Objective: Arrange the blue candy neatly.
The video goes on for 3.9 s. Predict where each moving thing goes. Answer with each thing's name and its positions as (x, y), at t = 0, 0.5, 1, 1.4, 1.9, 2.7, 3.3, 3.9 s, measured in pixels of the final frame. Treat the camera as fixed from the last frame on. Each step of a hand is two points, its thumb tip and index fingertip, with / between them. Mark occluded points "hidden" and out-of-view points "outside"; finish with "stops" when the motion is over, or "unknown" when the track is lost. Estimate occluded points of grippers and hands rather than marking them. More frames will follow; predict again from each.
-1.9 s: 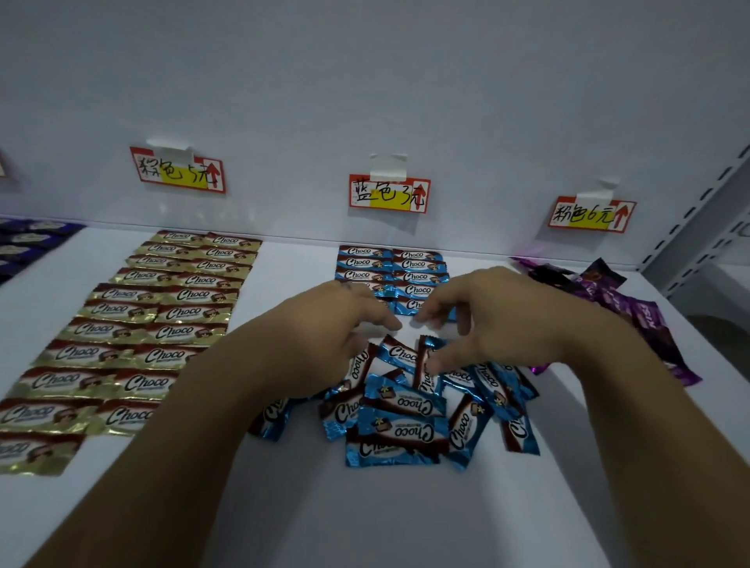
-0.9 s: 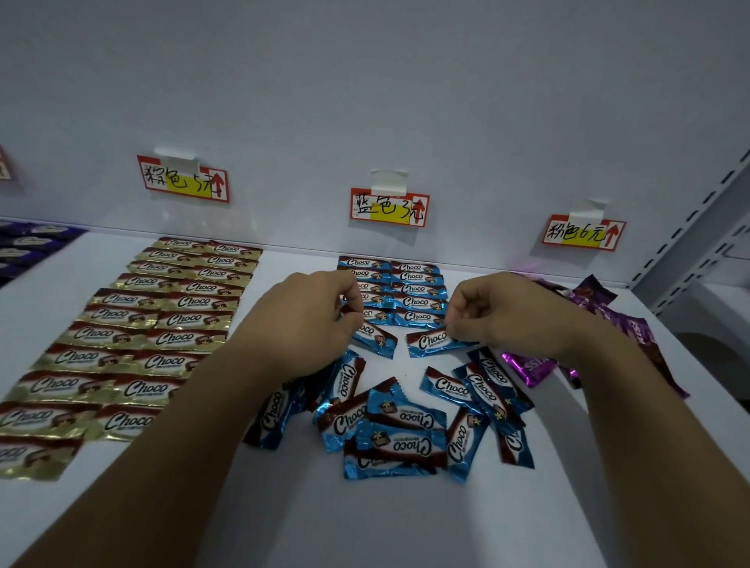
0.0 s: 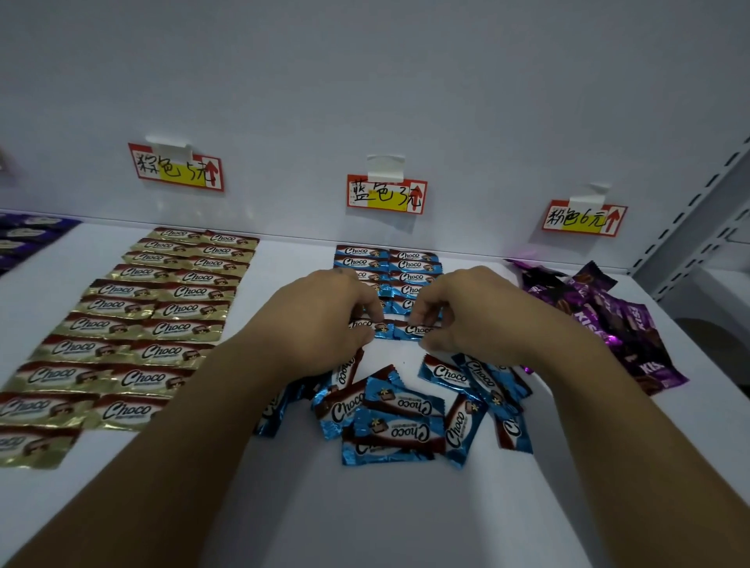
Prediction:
blue Choco candy bar: (375, 329) (376, 324) (376, 323) (372, 328) (366, 322) (357, 313) (370, 321) (373, 321)
blue Choco candy bar: (412, 331) (407, 326) (406, 325) (424, 329) (427, 328) (431, 326) (416, 324) (416, 324)
left hand: (379, 323)/(389, 313) (369, 315)/(376, 313) (367, 315)/(373, 316) (382, 334)/(405, 311) (358, 372)/(385, 349) (370, 314)/(371, 286) (368, 342)/(383, 311) (363, 349)/(377, 308)
right hand: (417, 339)/(406, 324) (416, 328)/(403, 320) (418, 324)/(400, 314) (443, 351)/(434, 328) (414, 383)/(406, 362) (419, 331)/(411, 310) (424, 355)/(410, 327) (428, 355)/(414, 320)

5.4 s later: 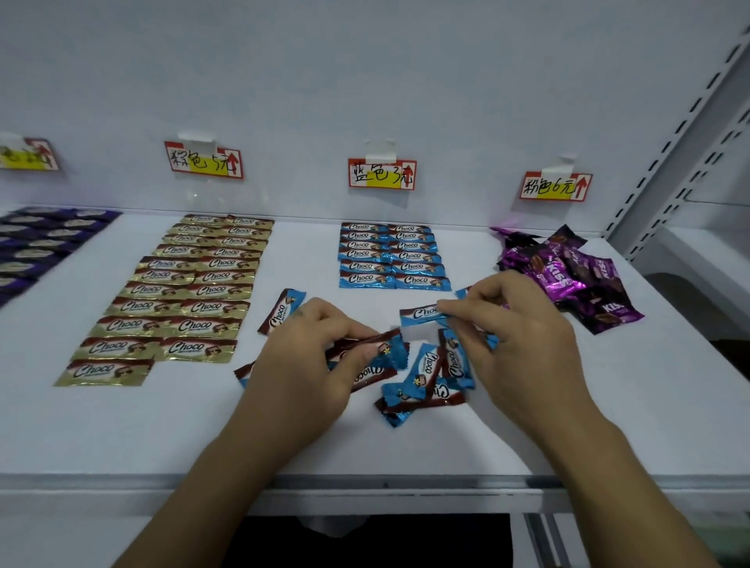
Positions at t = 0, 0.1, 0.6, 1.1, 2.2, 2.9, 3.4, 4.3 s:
blue Choco candy bar: (369, 347) (372, 342) (366, 290) (360, 296) (375, 288) (369, 289) stops
blue Choco candy bar: (424, 314) (415, 305) (401, 298) (386, 299) (409, 291) (422, 292) stops
blue Choco candy bar: hidden hidden hidden hidden hidden (460, 356) (464, 366) (482, 342)
blue Choco candy bar: hidden hidden hidden hidden hidden (471, 296) (478, 322) (493, 312)
left hand: (376, 346)/(375, 329) (377, 346)/(381, 333) (362, 269)/(370, 263) (356, 276)/(365, 275) (382, 303)/(384, 274) (407, 305)/(419, 281) (467, 326)/(474, 324) (489, 348)/(485, 328)
right hand: (452, 323)/(450, 301) (443, 314)/(437, 296) (420, 317)/(409, 295) (389, 322)/(386, 284) (404, 322)/(402, 288) (483, 298)/(475, 279) (493, 343)/(477, 329) (496, 308)/(487, 301)

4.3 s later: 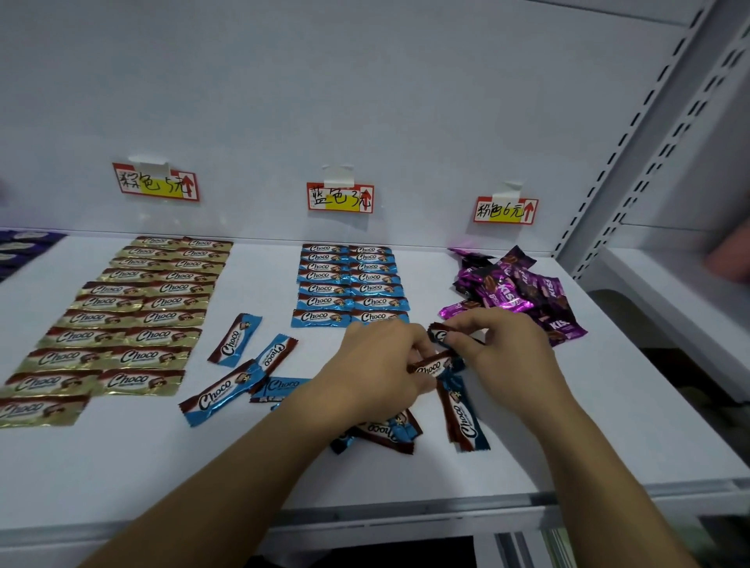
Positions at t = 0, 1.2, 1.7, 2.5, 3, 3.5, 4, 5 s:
blue Choco candy bar: (434, 367) (305, 343) (336, 339) (334, 334) (319, 333) stops
blue Choco candy bar: (445, 335) hidden (366, 337) (366, 332) stops
blue Choco candy bar: hidden hidden hidden hidden (339, 387) (337, 379) (319, 346) (325, 351)
blue Choco candy bar: hidden hidden hidden hidden (387, 391) (384, 384) (382, 353) (363, 350)
left hand: (441, 371)/(438, 351) (287, 367)/(283, 347) (328, 330)/(337, 322) (334, 352)/(331, 347) (326, 374)/(331, 360) (337, 379)/(332, 366) (304, 323)/(306, 329) (330, 373)/(322, 370)
right hand: (449, 331)/(440, 324) (314, 365)/(304, 347) (372, 341)/(379, 350) (366, 344)/(366, 322) (385, 355)/(380, 338) (378, 395)/(382, 363) (394, 335)/(374, 335) (364, 389)/(376, 368)

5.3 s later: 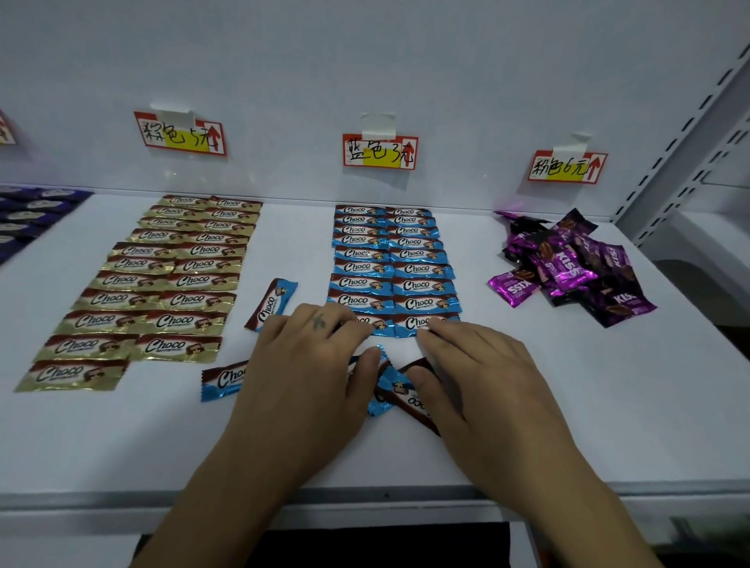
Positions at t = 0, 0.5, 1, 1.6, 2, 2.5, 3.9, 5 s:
blue Choco candy bar: (353, 381) (353, 381) (358, 397) (343, 351) (374, 324) (380, 360) (374, 354) (368, 343)
blue Choco candy bar: (407, 396) (407, 396) (419, 418) (476, 387) (425, 352) (425, 370) (416, 357) (410, 348)
left hand: (376, 350)/(362, 341) (325, 371)/(323, 345) (356, 415)/(347, 384) (336, 332)/(330, 330) (372, 298)/(385, 249) (385, 341)/(398, 328) (351, 380)/(362, 366) (390, 387)/(389, 316)
right hand: (417, 367)/(425, 345) (416, 397)/(422, 356) (400, 410)/(393, 364) (462, 336)/(471, 307) (439, 322)/(460, 324) (436, 338)/(426, 336) (406, 391)/(417, 358) (403, 383)/(407, 312)

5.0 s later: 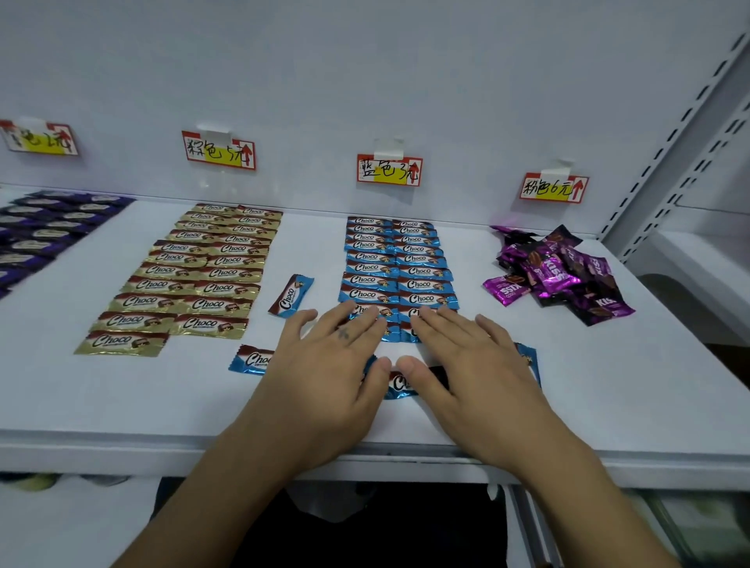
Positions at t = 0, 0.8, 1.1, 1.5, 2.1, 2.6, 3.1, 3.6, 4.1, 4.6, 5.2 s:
blue Choco candy bar: (377, 314) (373, 322) (371, 325) stops
blue Choco candy bar: (412, 315) (428, 333) stops
blue Choco candy bar: (291, 295) (306, 304) (297, 315) (329, 314) (356, 308) (366, 334) (371, 383) (377, 348) (369, 349) (386, 349) (388, 358)
blue Choco candy bar: hidden (301, 370) (302, 370) (367, 344) (415, 334) (448, 334) (441, 338) (484, 334) (408, 378) (430, 347) (423, 350)
left hand: (395, 350)/(394, 303) (310, 303)/(327, 290) (292, 317)/(317, 267) (316, 310)/(325, 295) (349, 309)/(360, 273) (362, 293)/(360, 292) (381, 336)/(368, 334) (369, 323)/(362, 323) (352, 355)/(326, 353) (392, 374)/(386, 356) (387, 382)/(379, 374)
right hand: (405, 350)/(410, 301) (299, 377)/(310, 362) (289, 368)/(286, 331) (345, 345)/(342, 334) (418, 316)/(415, 289) (451, 320)/(447, 283) (448, 324)/(453, 299) (454, 322)/(463, 324) (420, 359)/(428, 364) (439, 328)/(443, 331) (430, 376)/(426, 356)

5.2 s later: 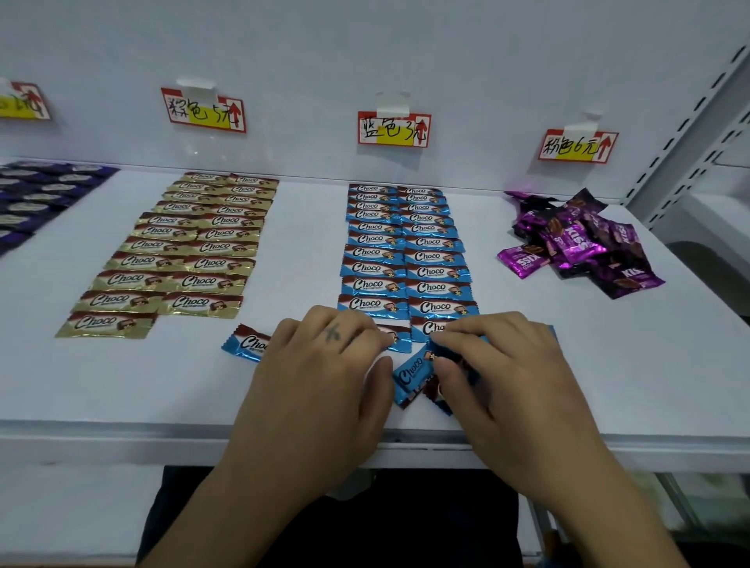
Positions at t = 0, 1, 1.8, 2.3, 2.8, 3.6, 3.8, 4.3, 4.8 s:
blue Choco candy bar: (394, 338) (387, 326) (373, 326) (373, 326) (373, 326) (373, 326) (373, 326) (373, 326) hidden
blue Choco candy bar: (411, 375) (411, 375) (419, 375) (393, 380) (388, 356) (397, 349) (375, 350) stops
blue Choco candy bar: (437, 392) (437, 392) (451, 390) (453, 376) (437, 363) (432, 349) (440, 347) stops
blue Choco candy bar: (247, 343) (247, 343) (247, 343) (247, 343) (247, 343) (247, 343) (247, 343) (275, 376) (361, 356)
blue Choco candy bar: (511, 328) (511, 328) (511, 328) (511, 328) (511, 328) (486, 336) (481, 338) (466, 343) (515, 341)
left hand: (392, 364)/(384, 354) (381, 364)/(382, 334) (415, 425)/(445, 343) (387, 373)/(389, 366) (414, 411)/(399, 370) (413, 398)/(402, 368) (280, 356)/(305, 325) (267, 371)/(270, 364) (373, 329)/(382, 319)
right hand: (440, 357)/(435, 335) (449, 345)/(440, 313) (458, 400)/(449, 367) (448, 386)/(443, 354) (440, 396)/(437, 355) (437, 383)/(441, 343) (443, 384)/(447, 343) (460, 346)/(454, 323) (501, 344)/(513, 309)

